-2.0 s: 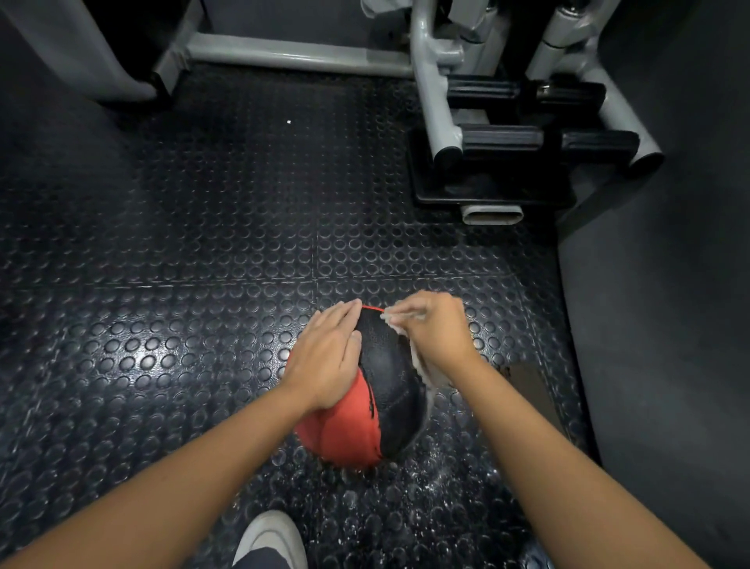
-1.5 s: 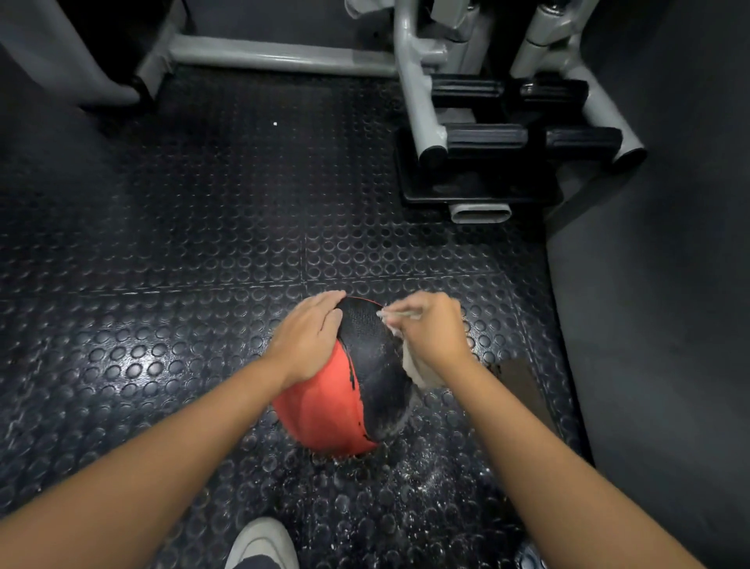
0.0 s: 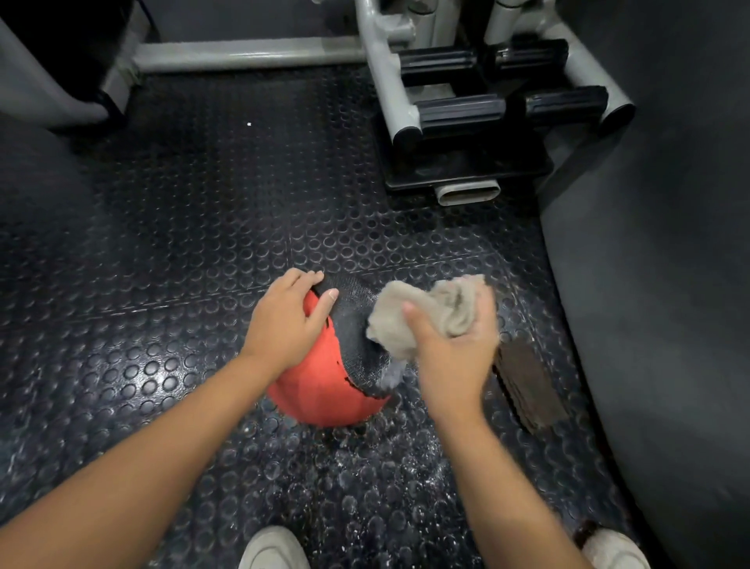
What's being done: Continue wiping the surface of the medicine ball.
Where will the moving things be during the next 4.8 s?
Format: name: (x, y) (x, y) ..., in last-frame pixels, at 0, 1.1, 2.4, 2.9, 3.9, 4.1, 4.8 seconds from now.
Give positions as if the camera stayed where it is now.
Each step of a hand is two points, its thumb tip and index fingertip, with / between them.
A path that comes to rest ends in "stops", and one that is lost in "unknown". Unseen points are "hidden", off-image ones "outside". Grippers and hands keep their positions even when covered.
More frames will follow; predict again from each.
red and black medicine ball: (334, 351) (331, 350) (333, 358) (333, 356) (307, 359) stops
light grey cloth: (420, 314) (376, 281) (381, 278) (371, 271) (347, 286) (349, 280) (346, 287)
left hand: (333, 290)/(321, 277) (310, 296)/(317, 273) (309, 303)/(330, 285) (312, 303)/(325, 284) (289, 303)/(306, 283) (291, 300)/(308, 281) (288, 295)/(308, 280)
right hand: (408, 308)/(433, 297) (371, 291)/(383, 302) (372, 289)/(384, 294) (365, 277)/(378, 276) (320, 290)/(331, 280) (339, 301)/(337, 278) (339, 299)/(337, 289)

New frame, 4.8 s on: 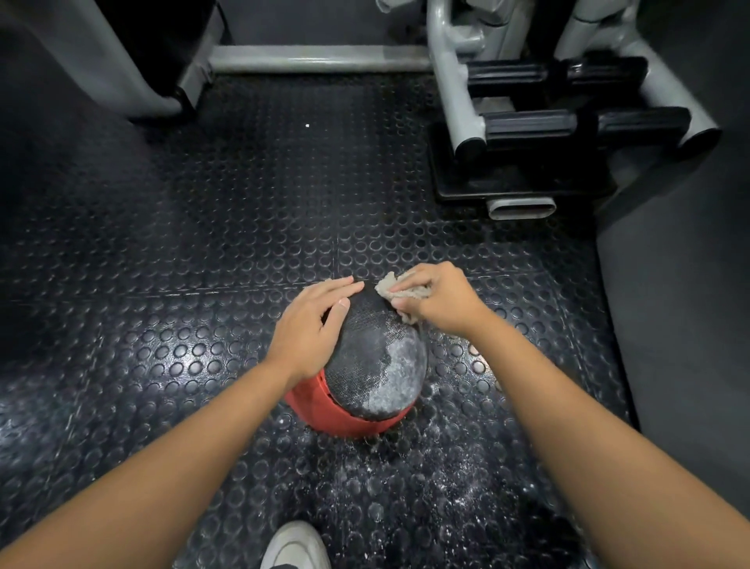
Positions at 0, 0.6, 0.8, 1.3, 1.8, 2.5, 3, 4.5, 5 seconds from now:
red and black medicine ball: (355, 359) (353, 358) (359, 356) (354, 356) (353, 356) (359, 345) (358, 346) (364, 334) (360, 337)
light grey cloth: (400, 293) (388, 316) (426, 305) (406, 300) (410, 295) (402, 280) (409, 289) (398, 350) (379, 361)
left hand: (343, 295)/(363, 282) (343, 291)/(364, 279) (347, 288)/(367, 276) (343, 289)/(362, 277) (337, 289)/(358, 277) (337, 276)/(353, 265) (350, 280)/(360, 266) (349, 265)/(353, 255) (343, 269)/(350, 259)
right hand: (392, 305)/(390, 294) (388, 338)/(383, 333) (420, 321)/(415, 312) (396, 314)/(393, 304) (406, 310)/(401, 301) (393, 291)/(414, 300) (404, 296)/(421, 304) (391, 363)/(387, 342) (374, 374)/(365, 354)

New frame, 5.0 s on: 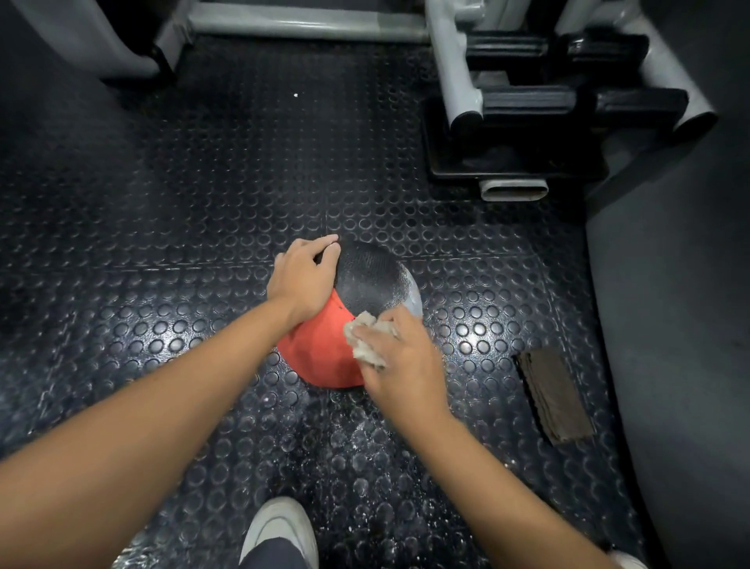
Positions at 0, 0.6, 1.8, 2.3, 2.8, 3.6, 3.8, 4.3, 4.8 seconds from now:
red and black medicine ball: (348, 314) (366, 316) (346, 334) (347, 336) (343, 333) (343, 331) (342, 332) (341, 333) (334, 338)
light grey cloth: (367, 338) (428, 293) (410, 284) (420, 298) (420, 308) (406, 355) (425, 320) (420, 325) (411, 330)
left hand: (331, 244)/(338, 234) (350, 255)/(333, 240) (354, 278)/(349, 254) (355, 280)/(348, 255) (350, 274)/(340, 251) (342, 268)/(336, 250) (345, 272)/(337, 251) (338, 277)/(338, 254) (321, 283)/(327, 260)
right hand: (362, 351)/(353, 330) (415, 285)/(427, 321) (404, 283)/(407, 313) (417, 291)/(421, 313) (414, 299)/(424, 321) (399, 335)/(403, 361) (415, 303)/(429, 320) (407, 310)/(417, 332) (397, 320)/(416, 342)

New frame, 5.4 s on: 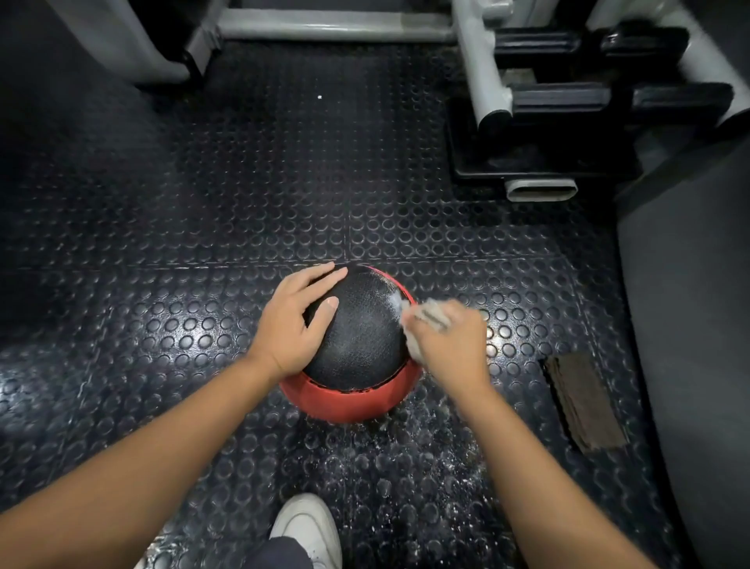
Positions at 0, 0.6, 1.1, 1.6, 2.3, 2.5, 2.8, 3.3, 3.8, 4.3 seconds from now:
red and black medicine ball: (352, 344) (360, 347) (364, 343) (363, 347) (370, 359) stops
light grey cloth: (424, 324) (417, 289) (433, 309) (421, 319) (428, 279) (444, 326) (426, 280) (439, 308) (461, 338) (441, 319)
left hand: (333, 296)/(344, 271) (358, 299)/(371, 275) (368, 289)/(379, 268) (368, 294)/(378, 271) (390, 327)/(401, 295) (383, 319)/(395, 288) (390, 335)/(401, 299) (390, 324)/(402, 293) (388, 333)/(328, 244) (387, 352)/(353, 277)
right hand: (406, 318)/(416, 337) (404, 285)/(424, 313) (416, 304)/(431, 326) (407, 311)/(420, 334) (409, 275)/(426, 277) (420, 315)/(451, 343) (414, 275)/(435, 286) (422, 300)/(437, 321) (444, 323)/(449, 331) (422, 308)/(426, 322)

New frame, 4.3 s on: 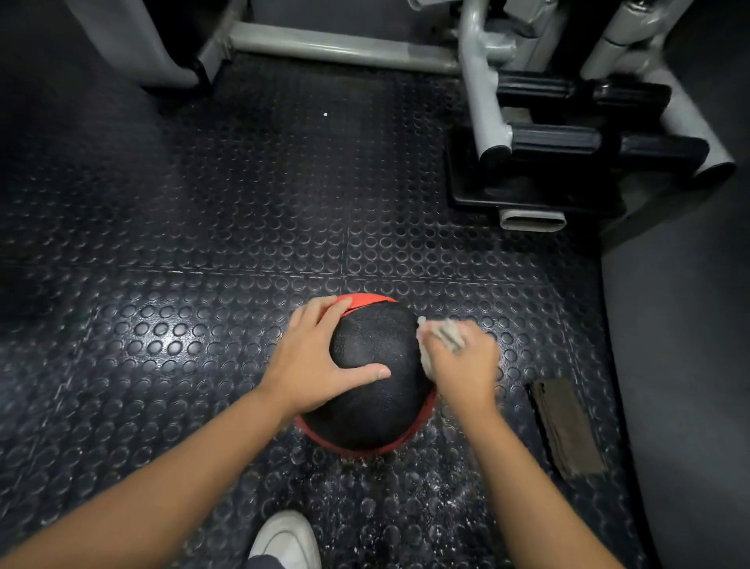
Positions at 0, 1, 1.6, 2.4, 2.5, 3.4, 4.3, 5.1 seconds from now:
red and black medicine ball: (364, 374) (367, 377) (379, 376) (402, 376) (402, 376) (410, 374) (412, 372) (412, 354)
light grey cloth: (437, 340) (407, 333) (418, 321) (428, 320) (413, 333) (443, 332) (437, 331) (473, 295)
left hand: (386, 371)/(354, 295) (392, 374)/(354, 298) (422, 372)/(381, 293) (403, 404)/(369, 300) (404, 404)/(370, 298) (425, 394)/(387, 291) (430, 386)/(383, 288) (415, 319)/(404, 255)
right hand: (419, 328)/(422, 342) (393, 324)/(413, 348) (404, 314)/(419, 337) (414, 316)/(428, 334) (398, 331)/(401, 339) (421, 330)/(421, 333) (422, 325)/(425, 336) (450, 286)/(456, 291)

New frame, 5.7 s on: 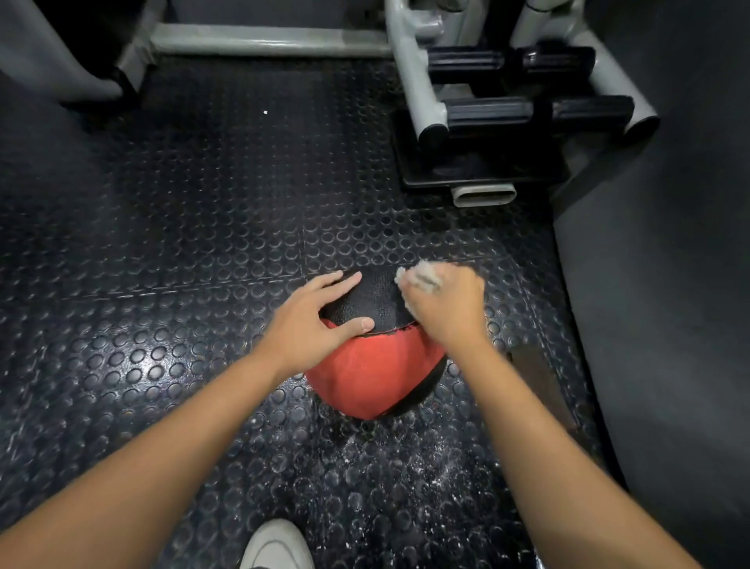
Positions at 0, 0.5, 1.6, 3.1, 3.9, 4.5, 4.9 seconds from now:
red and black medicine ball: (375, 343) (375, 340) (373, 347) (354, 427) (371, 399) (374, 400) (370, 409)
light grey cloth: (417, 280) (411, 274) (435, 320) (459, 358) (388, 348) (411, 336) (443, 345)
left hand: (372, 320)/(363, 271) (372, 316)/(354, 269) (363, 337)/(341, 287) (316, 403)/(287, 372) (387, 424)/(334, 322) (383, 421)/(329, 325) (368, 439)/(313, 340)
right hand: (402, 275)/(419, 301) (402, 271)/(420, 298) (418, 311)/(419, 320) (433, 348)/(444, 339) (366, 339)/(381, 356) (390, 326)/(406, 343) (422, 341)/(447, 355)

